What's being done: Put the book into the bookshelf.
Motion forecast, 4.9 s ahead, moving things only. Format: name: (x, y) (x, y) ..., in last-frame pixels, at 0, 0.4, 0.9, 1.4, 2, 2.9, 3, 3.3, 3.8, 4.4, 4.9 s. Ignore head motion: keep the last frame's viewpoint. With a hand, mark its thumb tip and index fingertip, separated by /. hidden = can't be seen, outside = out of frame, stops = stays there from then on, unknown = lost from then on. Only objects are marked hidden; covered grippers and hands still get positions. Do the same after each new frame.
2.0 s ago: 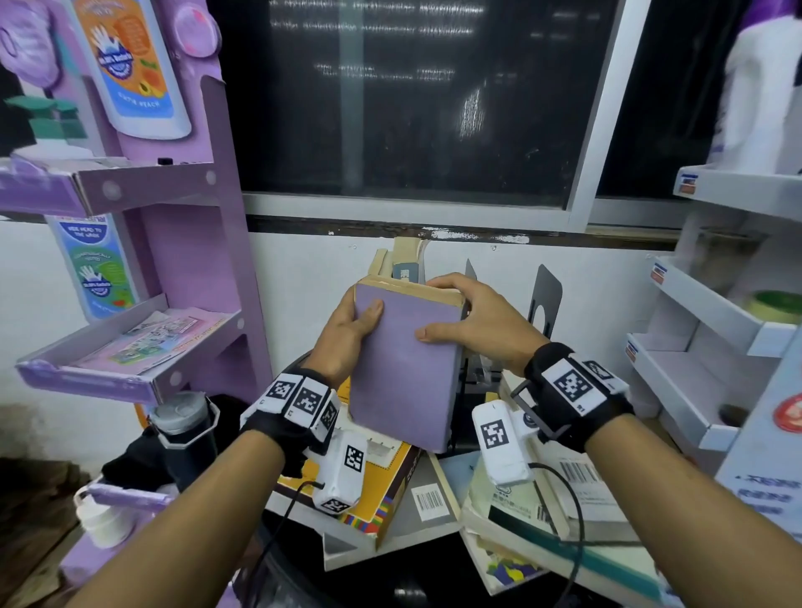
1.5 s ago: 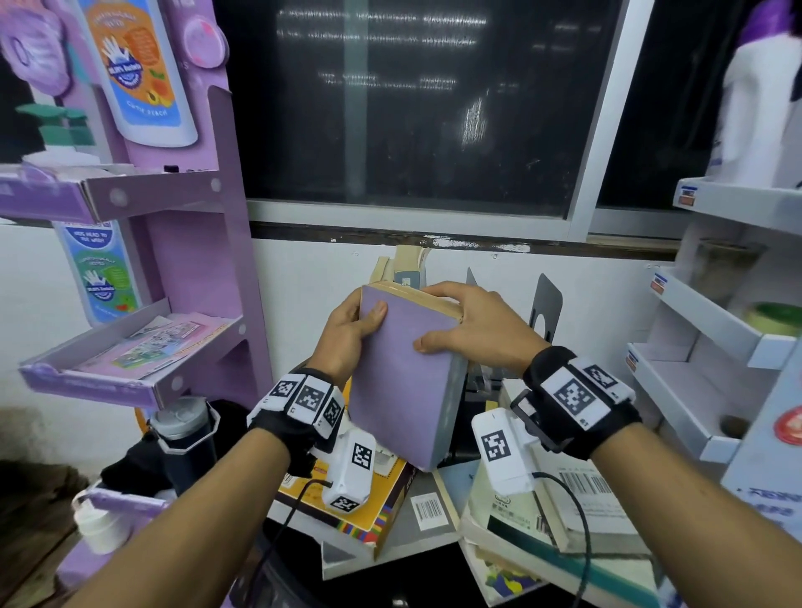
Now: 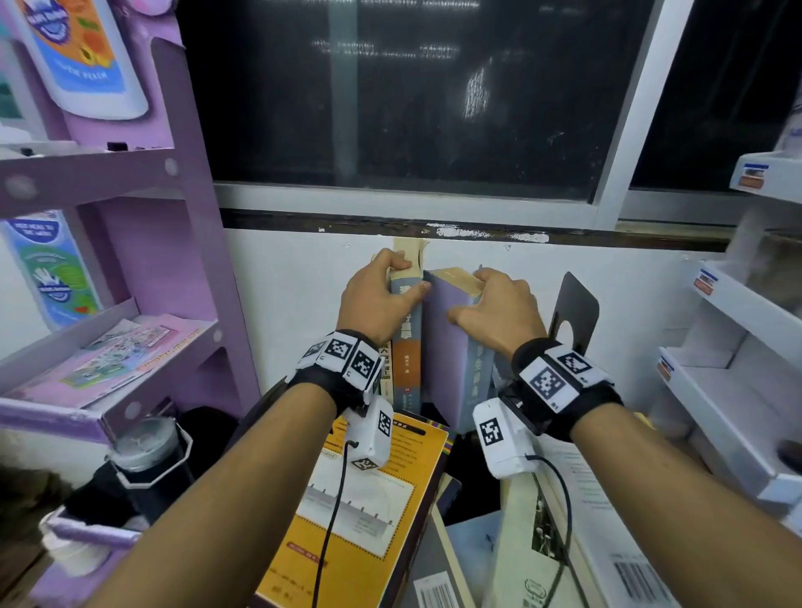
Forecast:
purple book with light blue spine: (456, 351) (444, 354) (440, 356) (435, 353) (432, 350) (433, 349) (435, 350) (437, 355) (468, 375) stops
white, yellow and gray speckled book: (617, 533) (617, 533) (617, 533) (617, 533) (617, 533) (617, 533) (617, 533) (617, 533) (617, 533) (609, 498) (604, 501)
left hand: (427, 281)/(408, 268) (427, 281)/(407, 270) (426, 281)/(407, 269) (427, 281)/(407, 268) (423, 279)/(416, 260) (423, 281)/(416, 260) (421, 282)/(414, 260) (418, 286)/(417, 268) (508, 349)/(503, 323) (574, 438)/(516, 400) (580, 459)/(518, 405)
right hand: (454, 310)/(470, 287) (435, 314)/(450, 302) (418, 330)/(437, 307) (413, 351)/(442, 289) (409, 346)/(432, 291) (413, 349)/(447, 284) (416, 353)/(448, 285) (436, 364)/(456, 295) (547, 398)/(557, 349) (654, 483)/(665, 450) (683, 530)/(666, 475)

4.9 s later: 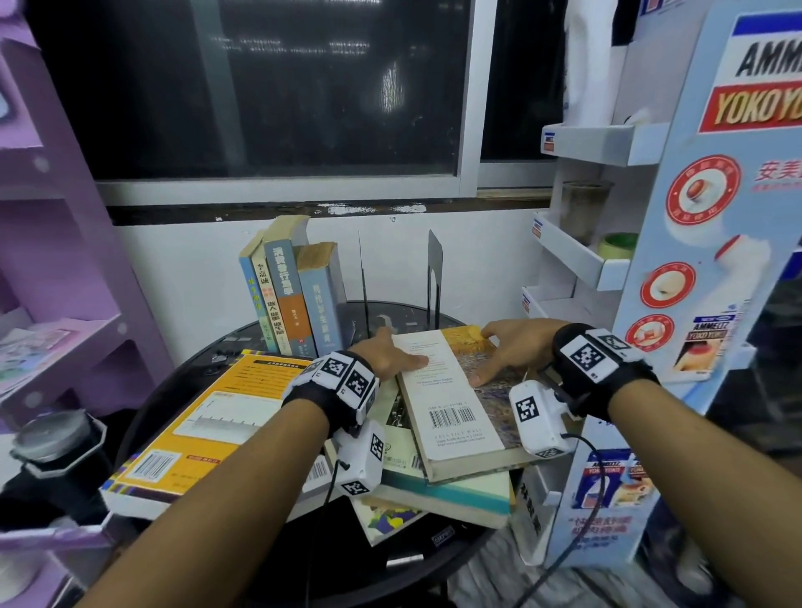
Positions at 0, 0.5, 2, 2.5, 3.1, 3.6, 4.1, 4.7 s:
white, yellow and gray speckled book: (466, 400) (461, 391) (424, 322) (408, 329) (386, 252) (379, 177) (378, 201) (354, 258)
left hand: (426, 361)/(390, 335) (424, 348)/(392, 325) (398, 254)/(385, 239) (364, 246)/(365, 242) (312, 244)/(291, 218) (330, 262)/(295, 225) (329, 264)/(295, 229) (318, 272)/(293, 225)
right hand: (477, 383)/(479, 357) (474, 375)/(482, 339) (433, 278)/(447, 239) (399, 279)/(398, 231) (385, 187)/(406, 153) (368, 119)/(408, 90) (377, 154)/(411, 133) (339, 205)/(365, 180)

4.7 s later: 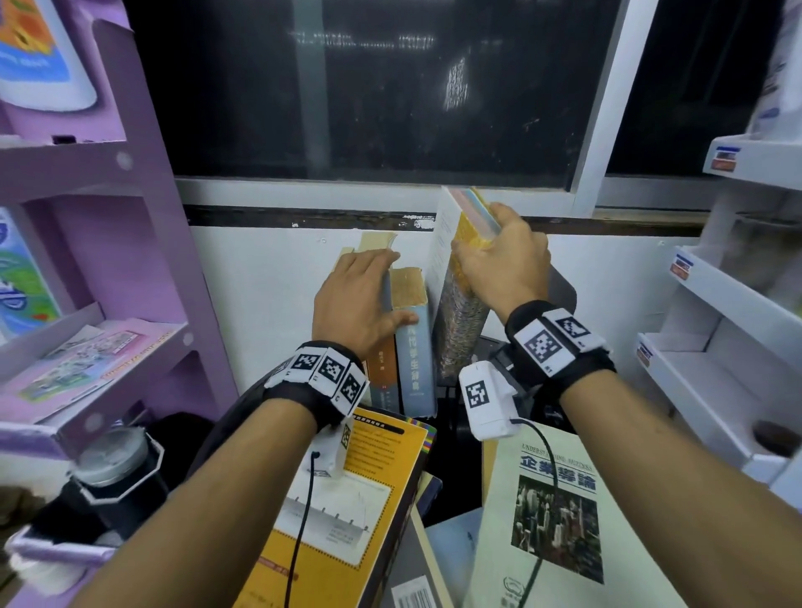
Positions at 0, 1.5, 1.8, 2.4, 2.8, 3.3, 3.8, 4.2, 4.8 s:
white, yellow and gray speckled book: (459, 295) (448, 335) (448, 333) (449, 334) (450, 334) (449, 335) stops
orange-yellow book with dark spine: (345, 514) (345, 514) (345, 514) (345, 514) (345, 514) (345, 514) (345, 514) (345, 514) (316, 521)
left hand: (419, 313)/(393, 251) (416, 318)/(391, 250) (416, 318)/(387, 255) (417, 318)/(390, 255) (418, 318)/(390, 255) (416, 317)/(391, 255) (394, 314)/(380, 259) (353, 347)/(340, 288) (320, 462)/(307, 423)
right hand: (460, 235)/(492, 204) (427, 313)/(449, 277) (423, 315)/(452, 255) (430, 309)/(450, 266) (433, 308)/(450, 266) (432, 310)/(452, 262) (431, 312)/(454, 260) (441, 332)/(457, 282) (378, 448)/(420, 438)

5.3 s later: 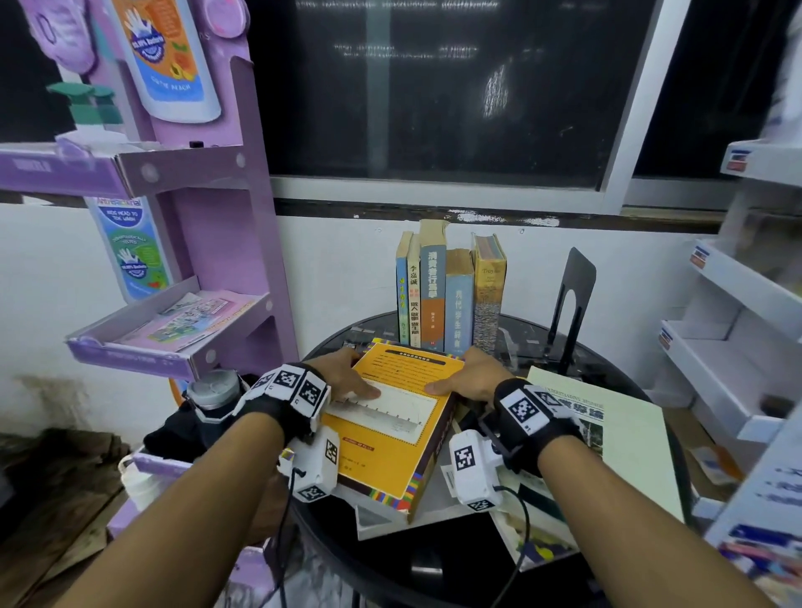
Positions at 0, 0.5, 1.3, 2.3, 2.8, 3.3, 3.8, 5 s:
orange-yellow book with dark spine: (382, 422) (391, 357) (389, 339) (482, 343) (606, 319) (571, 287) (540, 276) (513, 290)
left hand: (374, 396)/(364, 373) (375, 336)/(351, 284) (367, 281)/(347, 261) (456, 248)/(447, 234) (508, 254)/(496, 236) (513, 260)/(503, 238) (511, 265)/(511, 244) (507, 285)/(499, 246)
right hand: (423, 385)/(455, 368) (427, 323)/(459, 271) (414, 299)/(429, 248) (503, 272)/(503, 212) (616, 243)/(623, 191) (579, 224)/(596, 185) (544, 231)/(564, 202) (503, 244)/(508, 227)

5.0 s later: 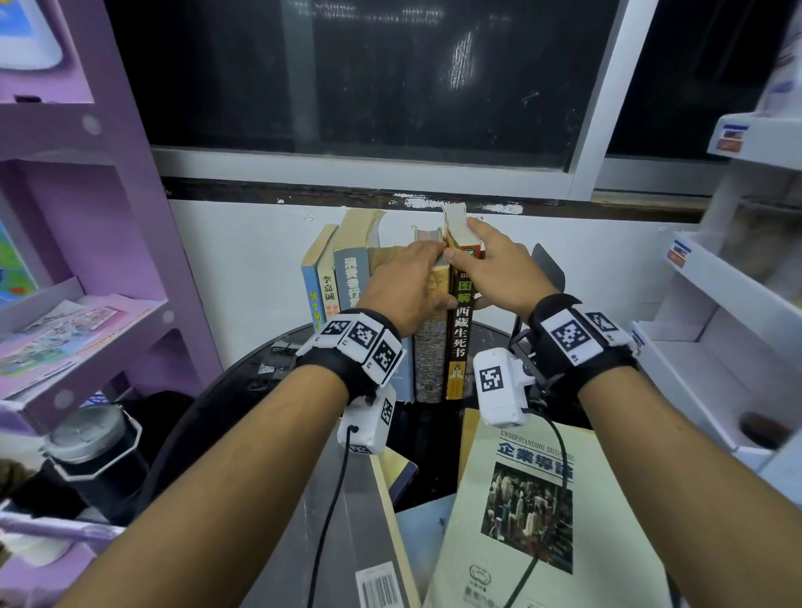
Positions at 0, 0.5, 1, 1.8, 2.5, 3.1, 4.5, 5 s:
pale green book with teal stripe: (545, 516) (545, 516) (545, 516) (545, 516) (527, 509) (531, 503) (506, 385) (506, 392)
left hand: (456, 298)/(446, 246) (454, 298)/(445, 248) (454, 296)/(443, 244) (456, 310)/(444, 257) (508, 439)/(476, 384) (513, 532)/(478, 453) (481, 354)/(446, 307) (480, 315)/(455, 290)
right hand: (448, 247)/(457, 222) (445, 248)/(451, 231) (438, 252)/(462, 217) (462, 282)/(480, 230) (561, 441)/(586, 418) (592, 517)/(602, 500) (574, 398)/(656, 304) (583, 359)/(606, 309)

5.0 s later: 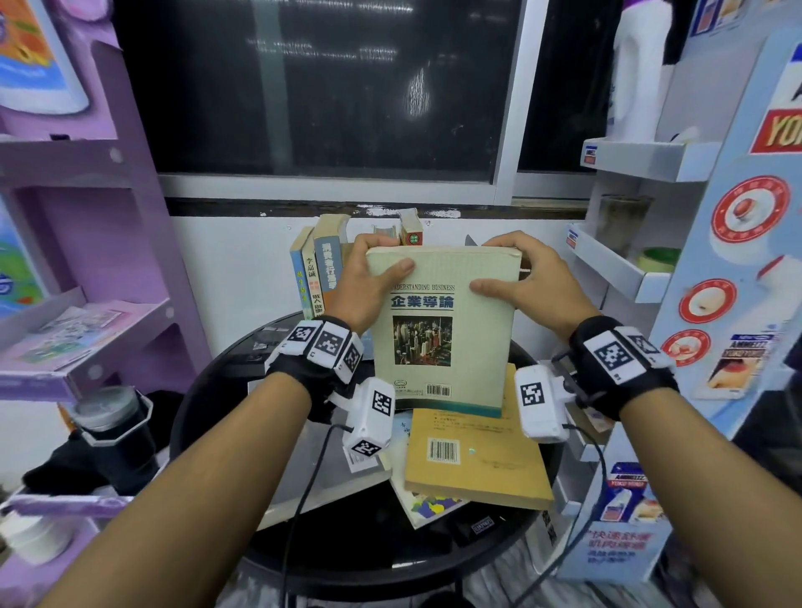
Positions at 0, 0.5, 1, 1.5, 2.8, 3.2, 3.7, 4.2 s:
pale green book with teal stripe: (442, 330) (445, 339) (492, 317) (476, 293) (437, 288) (435, 287) stops
left hand: (410, 260)/(395, 246) (413, 260)/(404, 246) (402, 234)/(396, 218) (414, 230)/(406, 212) (418, 240)/(415, 224) stops
right hand: (472, 281)/(485, 252) (468, 287)/(453, 249) (501, 247)/(501, 219) (485, 229)/(492, 214) (428, 243)/(436, 222) (424, 288)/(428, 228) (418, 276)/(422, 222) (418, 283)/(424, 227)

